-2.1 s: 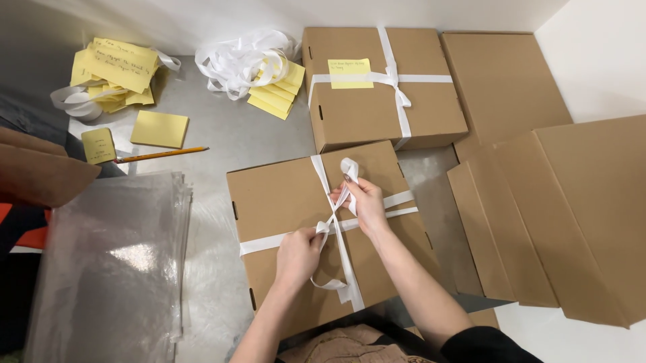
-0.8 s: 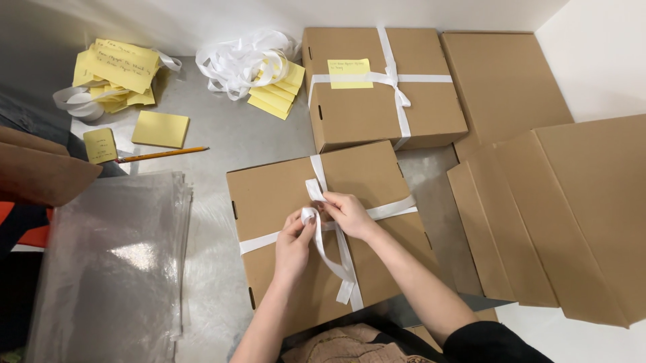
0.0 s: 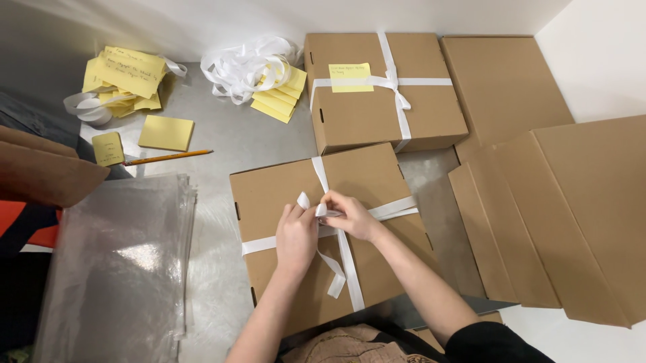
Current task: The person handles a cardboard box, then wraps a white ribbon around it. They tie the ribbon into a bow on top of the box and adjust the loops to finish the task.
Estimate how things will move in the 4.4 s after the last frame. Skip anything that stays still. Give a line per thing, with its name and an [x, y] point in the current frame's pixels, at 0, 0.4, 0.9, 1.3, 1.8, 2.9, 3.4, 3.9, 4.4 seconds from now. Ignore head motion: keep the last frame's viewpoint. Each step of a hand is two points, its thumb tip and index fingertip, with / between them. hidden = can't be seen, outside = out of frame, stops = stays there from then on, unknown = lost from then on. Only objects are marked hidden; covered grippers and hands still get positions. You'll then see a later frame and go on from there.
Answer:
left hand: [313, 215]/[318, 215] [320, 219]/[314, 226] [317, 220]/[315, 223] [318, 209]/[321, 206] [327, 215]/[329, 214] [331, 210]/[332, 220] [330, 210]/[331, 220] [310, 228]/[318, 234] [308, 243]/[312, 246]
right hand: [324, 222]/[322, 211] [323, 207]/[323, 208] [329, 201]/[330, 203] [329, 203]/[329, 207] [324, 200]/[323, 201] [333, 216]/[339, 207] [335, 221]/[340, 218] [357, 206]/[360, 205] [372, 195]/[374, 197]

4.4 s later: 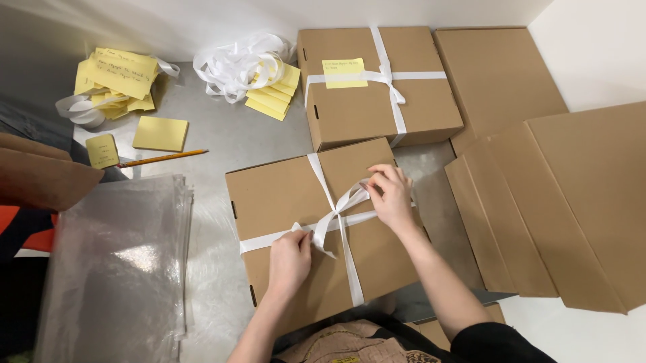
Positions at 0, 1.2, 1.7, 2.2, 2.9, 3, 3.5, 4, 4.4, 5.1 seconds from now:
left hand: [307, 238]/[310, 241] [312, 245]/[307, 242] [295, 204]/[299, 212] [297, 226]/[284, 221] [299, 243]/[296, 246] [301, 242]/[298, 244] [315, 252]/[314, 256] [324, 271]/[318, 282] [316, 264]/[311, 275] [302, 260]/[301, 279]
right hand: [369, 188]/[371, 190] [337, 190]/[340, 185] [325, 177]/[319, 162] [356, 201]/[357, 187] [361, 201]/[362, 202] [357, 206]/[357, 204] [361, 193]/[361, 195] [361, 189]/[362, 195] [358, 188]/[363, 196] [355, 188]/[362, 198]

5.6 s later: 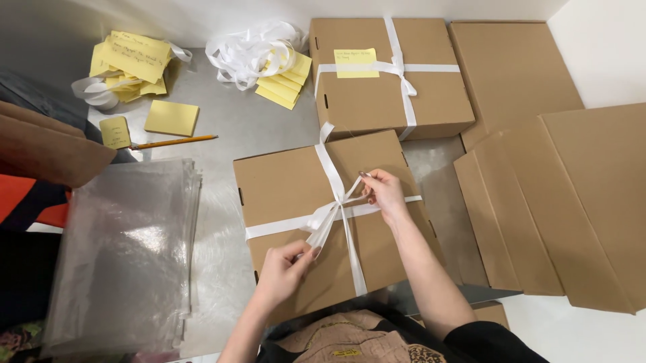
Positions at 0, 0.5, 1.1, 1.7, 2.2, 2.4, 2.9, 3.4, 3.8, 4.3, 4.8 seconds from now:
brown cardboard box: [334, 217] [334, 217] [334, 217] [334, 217] [334, 217] [334, 217] [334, 217] [334, 217] [331, 219] [357, 247] [370, 252]
white ribbon: [340, 204] [341, 204] [342, 204] [340, 204] [338, 205] [336, 205] [337, 205] [335, 204] [336, 207] [362, 238] [371, 240]
left hand: [317, 250]/[309, 269] [327, 250]/[324, 270] [321, 272]/[309, 288] [314, 235]/[291, 216] [297, 206]/[300, 212] [293, 191]/[301, 196] [273, 195]/[281, 190] [232, 172]/[217, 147] [248, 162]/[242, 164] [254, 255]/[251, 254] [295, 301]/[280, 325]
right hand: [360, 176]/[366, 185] [362, 174]/[367, 184] [361, 174]/[368, 185] [361, 178]/[368, 171] [346, 195]/[355, 182] [325, 182]/[336, 176] [318, 147]/[317, 139] [427, 213]/[459, 200] [398, 270]/[409, 261] [424, 259]/[435, 251] [440, 237]/[450, 218]

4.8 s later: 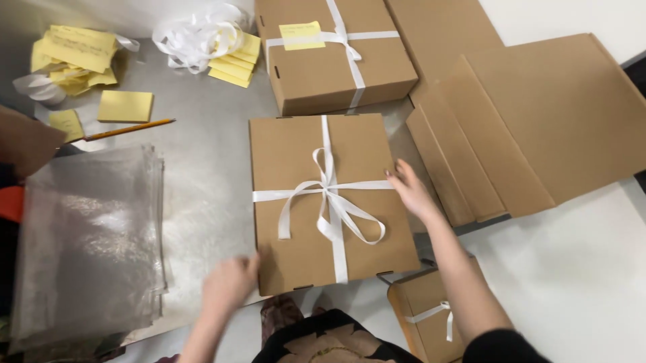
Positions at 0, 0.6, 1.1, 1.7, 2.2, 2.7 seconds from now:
brown cardboard box: [329, 200] [334, 198] [357, 189] [347, 176] [345, 173] [356, 164]
white ribbon: [329, 190] [328, 191] [356, 190] [345, 176] [345, 173] [358, 163]
left hand: [261, 249]/[251, 278] [268, 127]/[253, 122] [262, 205]/[247, 202] [271, 230]/[255, 233] [277, 227]/[264, 229] [291, 231]/[292, 240]
right hand: [388, 174]/[398, 160] [414, 240]/[416, 252] [427, 190]/[450, 184] [413, 177]/[413, 169] [417, 202]/[427, 206] [382, 202]/[406, 181]

